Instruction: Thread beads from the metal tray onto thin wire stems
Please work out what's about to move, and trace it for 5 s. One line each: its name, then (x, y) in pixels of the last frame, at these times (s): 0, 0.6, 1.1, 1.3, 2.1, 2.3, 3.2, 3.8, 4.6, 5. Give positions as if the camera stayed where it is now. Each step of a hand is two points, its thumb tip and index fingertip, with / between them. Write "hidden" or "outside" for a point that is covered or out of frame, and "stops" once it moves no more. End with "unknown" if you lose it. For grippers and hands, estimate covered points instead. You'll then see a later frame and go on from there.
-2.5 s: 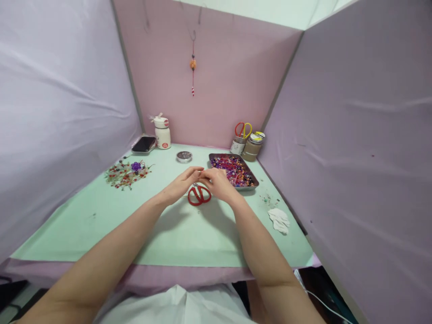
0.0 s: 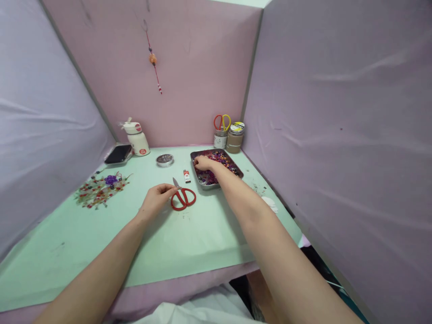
right hand: (197, 168)/(194, 168) (214, 166)/(213, 167) (208, 168)/(206, 168) (210, 169)/(207, 169) (210, 168)/(208, 169) (209, 170)/(207, 172) (212, 165)/(209, 166) (212, 166)/(208, 166) (199, 161)/(197, 161) (199, 162)/(197, 162)

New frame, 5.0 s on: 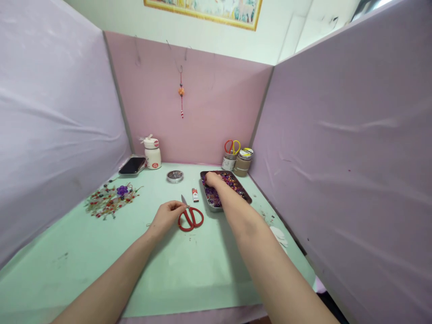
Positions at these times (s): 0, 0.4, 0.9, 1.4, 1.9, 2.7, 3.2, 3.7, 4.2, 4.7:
small bead: hidden (210, 180) (193, 204) (192, 206) stops
right hand: (208, 182)/(207, 181) (211, 180)/(210, 180) (195, 203)/(196, 201) (193, 207)/(195, 204) stops

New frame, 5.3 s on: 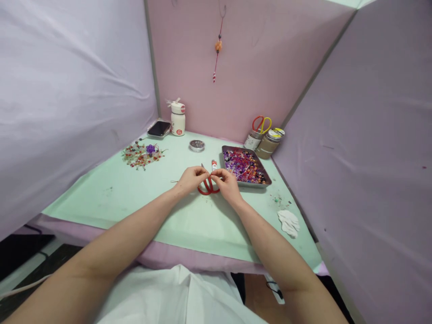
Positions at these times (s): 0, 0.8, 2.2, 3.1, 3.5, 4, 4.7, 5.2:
thin gold wire stem: (200, 176) (201, 175) (221, 166) (219, 180) (210, 177) stops
small bead: (211, 175) (211, 174) (201, 171) (206, 176) (209, 177) stops
left hand: (209, 175)/(209, 177) (210, 174)/(210, 177) (202, 169)/(201, 171) (207, 175)/(206, 175) (209, 175)/(209, 179) (212, 178)/(213, 177) (212, 177)/(211, 182) (212, 177)/(209, 181)
right hand: (212, 175)/(211, 175) (213, 174)/(212, 174) (253, 160)/(251, 161) (248, 164)/(247, 161) (213, 178)/(211, 179) stops

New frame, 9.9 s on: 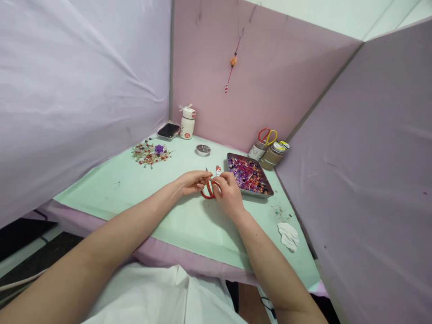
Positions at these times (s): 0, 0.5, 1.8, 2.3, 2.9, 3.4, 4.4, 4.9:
thin gold wire stem: (211, 178) (203, 184) (211, 177) (214, 178) (220, 183) (221, 187) (221, 177) (218, 178)
small bead: (211, 177) hidden (211, 176) (214, 178) (218, 184) (216, 186) (219, 177) (217, 178)
left hand: (212, 176)/(211, 176) (214, 178)/(209, 180) (212, 174)/(212, 174) (213, 179)/(215, 179) (215, 185)/(218, 185) (217, 187)/(217, 187) (217, 179)/(217, 177) (216, 180)/(217, 177)
right hand: (214, 185)/(211, 180) (201, 194)/(197, 196) (213, 183)/(214, 189) (213, 179)/(217, 178) (224, 173)/(224, 176) (237, 169)/(237, 169) (225, 176)/(228, 172) (223, 175)/(224, 173)

